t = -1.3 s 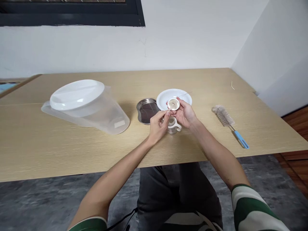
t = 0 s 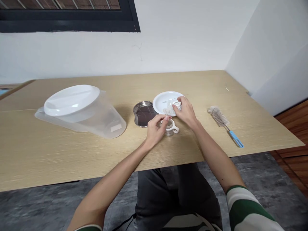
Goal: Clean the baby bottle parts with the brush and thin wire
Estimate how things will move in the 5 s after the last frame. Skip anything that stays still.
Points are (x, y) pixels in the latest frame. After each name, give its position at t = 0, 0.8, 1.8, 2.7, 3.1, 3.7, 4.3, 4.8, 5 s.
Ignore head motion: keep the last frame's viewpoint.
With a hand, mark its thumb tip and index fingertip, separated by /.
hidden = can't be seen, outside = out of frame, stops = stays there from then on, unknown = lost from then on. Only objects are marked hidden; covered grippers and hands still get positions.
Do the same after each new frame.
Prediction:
translucent pitcher with white lid: (84, 113) (84, 113) (84, 113) (84, 113) (84, 113) (84, 113) (84, 113) (91, 115) (91, 116)
thin clear straw: (167, 112) (170, 108) (178, 99) (180, 98) (177, 99) (174, 99) hidden hidden hidden
left hand: (168, 118)/(171, 118) (169, 117)/(170, 117) (176, 129)/(171, 115) (173, 133)/(170, 119) (173, 133)/(171, 120) (173, 134)/(170, 115) (39, 106)/(12, 101) (49, 101)/(60, 115) (36, 98)/(44, 118)
right hand: (175, 105)/(176, 100) (171, 102)/(170, 101) (182, 95)/(182, 98) (190, 99)/(187, 97) (184, 102)/(180, 98) (193, 94)/(188, 96) (200, 97)/(194, 101) stops

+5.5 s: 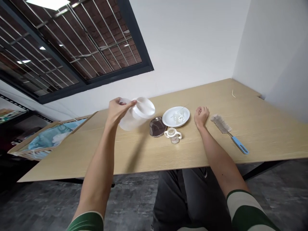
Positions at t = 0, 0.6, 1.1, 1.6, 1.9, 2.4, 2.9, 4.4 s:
translucent pitcher with white lid: (136, 114) (163, 106) (160, 111) (150, 105) (164, 110) (150, 108) (151, 118) (145, 118)
left hand: (136, 102)/(126, 107) (182, 99)/(174, 95) (175, 101)/(165, 99) (167, 97)/(158, 94) (177, 100)/(168, 98) (160, 95)/(148, 97) (147, 112)/(136, 113) (138, 124)/(135, 113)

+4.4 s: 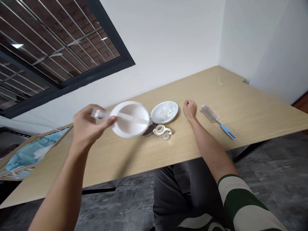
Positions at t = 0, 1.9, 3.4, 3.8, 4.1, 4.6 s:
translucent pitcher with white lid: (127, 119) (106, 130) stops
bottle brush with blue handle: (218, 123) (218, 123) (222, 116) (174, 94) (171, 94) (163, 110)
left hand: (118, 127)/(113, 115) (86, 129)/(89, 123) (148, 110)/(144, 104) (145, 115)/(142, 107) (147, 114)/(142, 109) (148, 115)/(143, 112)
right hand: (187, 101)/(184, 104) (184, 101)/(182, 105) (220, 123)/(225, 124) (174, 96)/(178, 102) (168, 100)/(172, 100) (168, 113)/(170, 114)

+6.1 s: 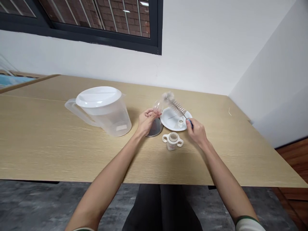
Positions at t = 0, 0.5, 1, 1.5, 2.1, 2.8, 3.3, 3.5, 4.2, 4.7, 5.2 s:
bottle brush with blue handle: (182, 112) (183, 112) (184, 111) (188, 110) (179, 117) (187, 111) (183, 112) (184, 111) (181, 116) stops
left hand: (159, 110)/(157, 112) (155, 106)/(159, 110) (156, 108)/(159, 111) (164, 116)/(153, 105) (164, 116)/(152, 104) (161, 111)/(158, 109) (155, 107)/(159, 110) (158, 110)/(159, 110) (162, 115)/(155, 107) stops

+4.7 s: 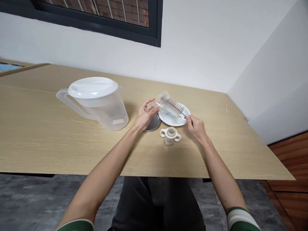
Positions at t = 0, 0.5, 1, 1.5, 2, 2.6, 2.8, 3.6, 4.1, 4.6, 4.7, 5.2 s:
bottle brush with blue handle: (180, 111) (181, 111) (180, 111) (179, 112) (181, 110) (180, 112) (180, 112) (184, 108) (180, 113) (181, 116) (180, 116) (176, 119)
clear plastic bottle cap: (157, 106) (158, 106) (156, 103) (154, 100) (158, 106) (159, 106) (159, 106) (157, 108) (158, 105) (158, 107) stops
left hand: (158, 107)/(154, 100) (159, 108)/(155, 100) (157, 105)/(153, 99) (154, 104)/(148, 102) (161, 110)/(154, 103) (162, 112)/(154, 103) (162, 112)/(153, 102) (162, 111)/(153, 101) (162, 111)/(153, 101) (160, 109)/(154, 102) (159, 109)/(155, 102) (161, 111)/(156, 102)
right hand: (188, 117)/(186, 123) (188, 116)/(186, 122) (187, 117)/(185, 122) (186, 118)/(186, 124) (188, 117)/(186, 121) (186, 118)/(184, 122) (186, 118)/(184, 122) (189, 116)/(188, 117) (187, 119)/(190, 122) (189, 121)/(193, 125) (187, 122)/(192, 125) (181, 125)/(188, 126)

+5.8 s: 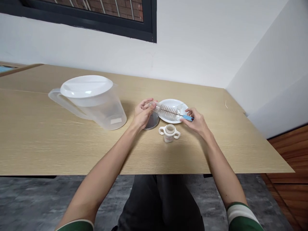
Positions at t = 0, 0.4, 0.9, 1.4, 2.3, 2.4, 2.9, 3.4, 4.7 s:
left hand: (156, 104)/(152, 100) (155, 105)/(152, 98) (155, 103)/(151, 98) (160, 110)/(155, 98) (159, 108)/(155, 99) (159, 108)/(155, 99) (155, 103)/(150, 99) (158, 110)/(154, 100) (153, 101)/(149, 100)
right hand: (181, 119)/(185, 114) (181, 118)/(183, 121) (182, 118)/(185, 117) (185, 115)/(185, 119) (182, 116)/(184, 120) (182, 116)/(185, 123) (182, 118)/(185, 117) (181, 118)/(185, 118) (180, 120)/(182, 116)

